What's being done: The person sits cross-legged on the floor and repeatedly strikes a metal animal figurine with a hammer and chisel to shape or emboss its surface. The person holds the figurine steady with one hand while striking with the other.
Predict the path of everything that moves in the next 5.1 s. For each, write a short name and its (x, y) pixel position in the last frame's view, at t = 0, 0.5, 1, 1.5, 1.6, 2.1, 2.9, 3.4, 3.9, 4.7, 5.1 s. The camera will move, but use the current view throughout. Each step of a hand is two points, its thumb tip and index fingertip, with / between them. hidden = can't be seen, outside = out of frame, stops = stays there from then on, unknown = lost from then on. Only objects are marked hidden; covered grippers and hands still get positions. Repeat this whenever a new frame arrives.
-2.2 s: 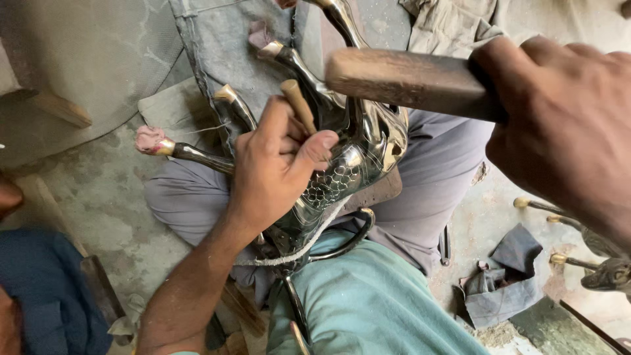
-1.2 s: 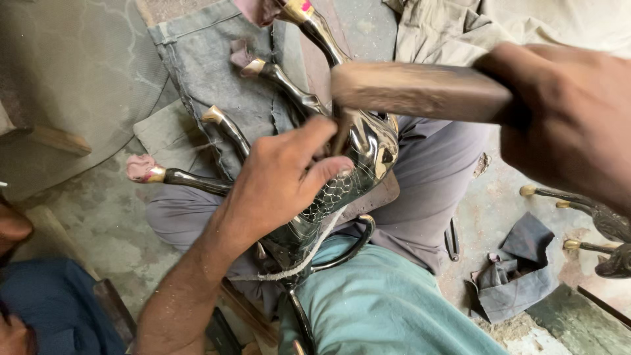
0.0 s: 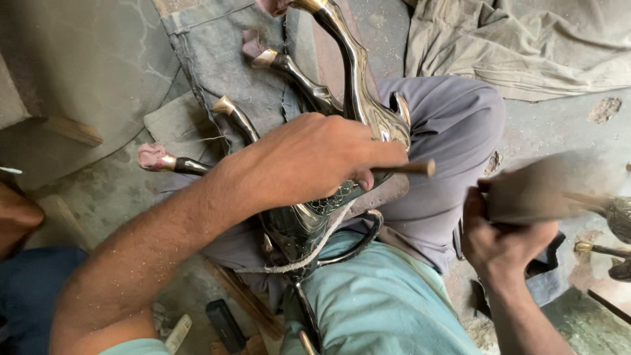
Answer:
wooden mallet stick: (527, 192) (458, 94) (416, 56) (461, 28) (456, 85) (546, 162) (523, 114) (444, 197) (446, 181) (460, 182) (459, 168)
small chisel: (404, 169) (347, 119) (304, 119) (343, 116) (362, 122) (411, 163) (379, 120) (417, 179) (279, 77) (212, 97) (182, 103)
dark polished metal ibex figurine: (320, 205) (331, 189) (331, 192) (334, 195) (336, 197) (330, 201) (331, 190) (327, 195) (328, 181) (309, 153) (309, 153)
left hand: (365, 164)/(400, 157) (356, 153)/(338, 123) (331, 135)/(309, 133) (359, 147)/(337, 126) (372, 152)/(349, 128) (382, 170)/(407, 157) (379, 152)/(369, 119) (381, 170)/(413, 168) (290, 102)/(278, 69) (232, 115)/(215, 115) (215, 111)/(193, 106)
right hand: (478, 199)/(504, 173) (511, 127)/(495, 95) (488, 66)/(483, 33) (508, 71)/(471, 37) (531, 104)/(508, 71) (484, 203)/(502, 174) (501, 170)/(530, 129) (441, 222)/(461, 197) (428, 208)/(450, 188) (438, 197)/(448, 184) (436, 180)/(452, 168)

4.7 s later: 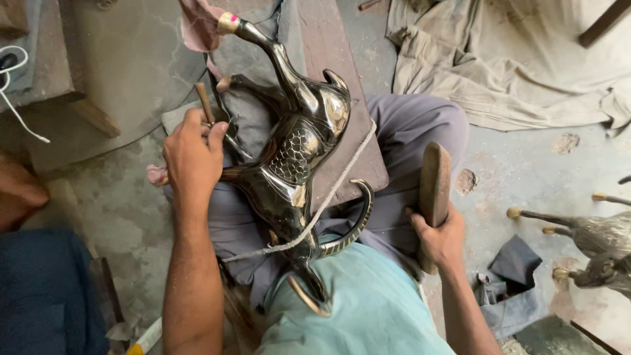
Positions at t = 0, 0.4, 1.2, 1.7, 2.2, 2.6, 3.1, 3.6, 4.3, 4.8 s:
wooden mallet stick: (433, 202) (432, 189) (447, 79) (413, 143) (459, 114) (432, 75) (443, 72) (392, 27) (429, 48) (498, 47)
small chisel: (206, 106) (178, 104) (260, 109) (350, 87) (369, 117) (353, 97) (338, 96) (293, 95) (351, 86) (354, 78)
dark polished metal ibex figurine: (291, 163) (291, 163) (303, 164) (306, 171) (305, 178) (308, 181) (314, 180) (315, 179) (319, 177) (328, 162)
left hand: (223, 124)/(208, 122) (206, 115)/(187, 109) (292, 106)/(263, 103) (346, 121)/(347, 84) (341, 118)/(358, 116) (349, 125)/(343, 100) (343, 127)/(330, 104) (319, 107)/(302, 113) (358, 115)/(343, 96) (371, 105)/(352, 87)
right hand: (412, 215)/(422, 204) (411, 198)/(426, 189) (445, 131)/(468, 85) (431, 178)/(434, 140) (458, 147)/(484, 112) (464, 115)/(461, 72) (447, 125)/(454, 85) (453, 63)/(439, 12) (472, 85)/(460, 45) (473, 99)/(509, 54)

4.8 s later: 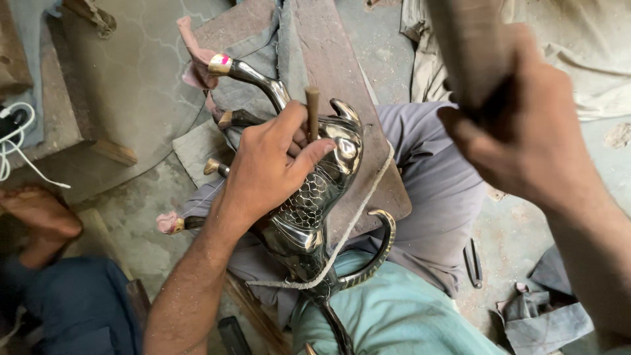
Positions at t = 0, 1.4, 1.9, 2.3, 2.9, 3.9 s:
wooden mallet stick: (473, 54) (492, 161) (461, 132) (420, 97) (452, 179) (436, 164)
small chisel: (313, 116) (370, 156) (307, 118) (315, 122) (382, 146) hidden
dark polished metal ibex figurine: (308, 199) (299, 208) (302, 198) (314, 199) (322, 196) (283, 172)
left hand: (334, 143)/(312, 125) (339, 160)/(346, 152) (328, 145)/(310, 122) (339, 143)/(320, 133) (349, 160)/(379, 143) (250, 153)/(238, 142)
right hand: (453, 117)/(488, 60) (448, 198)/(486, 164) (445, 183)/(468, 142) (468, 139)/(459, 88) (458, 228)/(479, 181) (430, 201)/(448, 174)

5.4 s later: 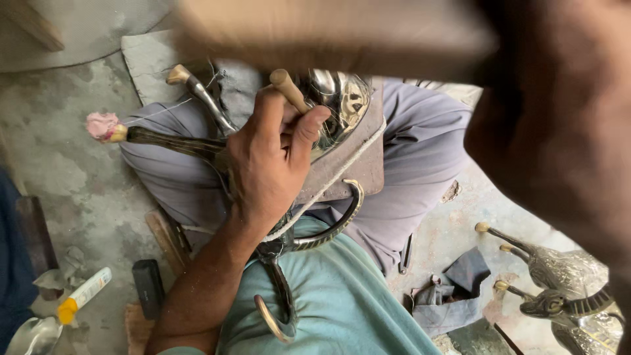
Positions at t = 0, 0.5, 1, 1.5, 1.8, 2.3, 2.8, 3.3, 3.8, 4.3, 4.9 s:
wooden mallet stick: (355, 37) (469, 47) (481, 114) (430, 171) (422, 113) (448, 128) (475, 144) (502, 160) (422, 134) (405, 105) (469, 115)
small chisel: (294, 96) (318, 89) (416, 105) (417, 79) (328, 77) (346, 80) (362, 84) (418, 129) (355, 106) (371, 111) (391, 118)
dark polished metal ibex figurine: (315, 143) (315, 140) (286, 193) (293, 178) (322, 140) (307, 194) (327, 154) (313, 182) (332, 162) (331, 171) (351, 180)
left hand: (321, 109)/(298, 106) (341, 113)/(317, 89) (382, 117)/(388, 101) (378, 114)/(390, 89) (348, 103)/(329, 61) (324, 119)/(299, 113) (367, 118)/(358, 80) (388, 127)/(398, 120) (367, 131)/(363, 87) (337, 132)/(317, 119) (387, 136)/(387, 103)
right hand: (505, 73)/outside (509, 96)/(493, 6) (490, 169)/(543, 121) (406, 206)/(431, 181) (459, 149)/(462, 112) unknown

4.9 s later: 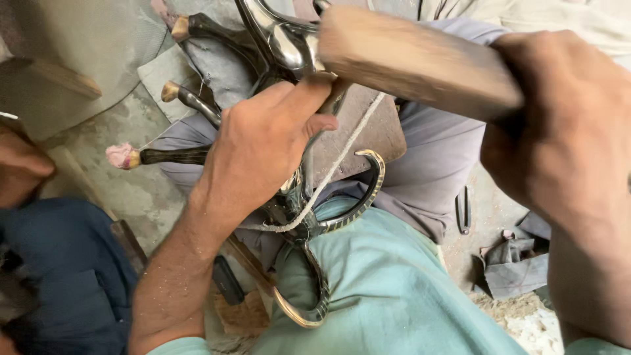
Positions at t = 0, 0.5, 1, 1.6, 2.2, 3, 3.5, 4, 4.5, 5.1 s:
wooden mallet stick: (429, 71) (505, 126) (454, 99) (305, 86) (476, 114) (467, 70) (466, 79) (406, 14) outside outside
small chisel: (334, 99) (375, 113) (303, 91) (227, 161) (173, 212) (189, 206) (175, 148) (166, 102) (183, 82) (192, 94)
dark polished metal ibex figurine: (294, 177) (284, 82) (247, 184) (240, 205) (158, 186) (158, 186) (158, 186) (157, 195) (190, 178) (192, 168)
left hand: (337, 119)/(324, 84) (323, 123)/(337, 113) (311, 128)/(289, 88) (275, 132)/(248, 119) (193, 203)/(181, 202) (200, 204)/(199, 197) (191, 146)/(181, 137) (189, 113)/(158, 95) (213, 100)/(183, 85) (219, 111)/(198, 104)
right hand: (495, 116)/(508, 59) (427, 174)/(456, 139) (437, 155)/(458, 126) (441, 94)/(411, 42) (446, 138)/(459, 117) (445, 105)/(462, 87) (436, 113)/(458, 82) (433, 10)/outside outside outside

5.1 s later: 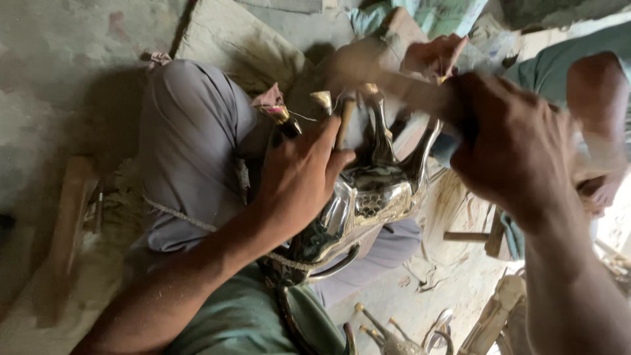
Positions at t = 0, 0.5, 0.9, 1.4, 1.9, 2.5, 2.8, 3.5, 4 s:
wooden mallet stick: (424, 99) (396, 100) (413, 119) (430, 123) (420, 90) (446, 111) (472, 142) (526, 204) (526, 195)
small chisel: (344, 125) (328, 136) (320, 139) (320, 136) (331, 133) (362, 130) (394, 142) (435, 159) (459, 169)
dark polished metal ibex figurine: (355, 199) (359, 183) (364, 183) (369, 185) (363, 178) (375, 191) (368, 204) (351, 213) (349, 225)
left hand: (353, 157)/(339, 133) (350, 153)/(332, 144) (343, 153)/(324, 144) (343, 150)/(322, 147) (348, 151)/(328, 134) (370, 153)/(359, 129) (384, 157)/(398, 127) (435, 153)/(442, 151) (425, 162)/(449, 158)
right hand: (473, 110)/(463, 92) (473, 84)/(468, 87) (452, 105)/(455, 105) (465, 106)/(461, 95) (519, 121)/(501, 102) (507, 146)/(504, 125) (501, 179)/(507, 161) (471, 236)/(499, 210) (476, 222)/(499, 202)

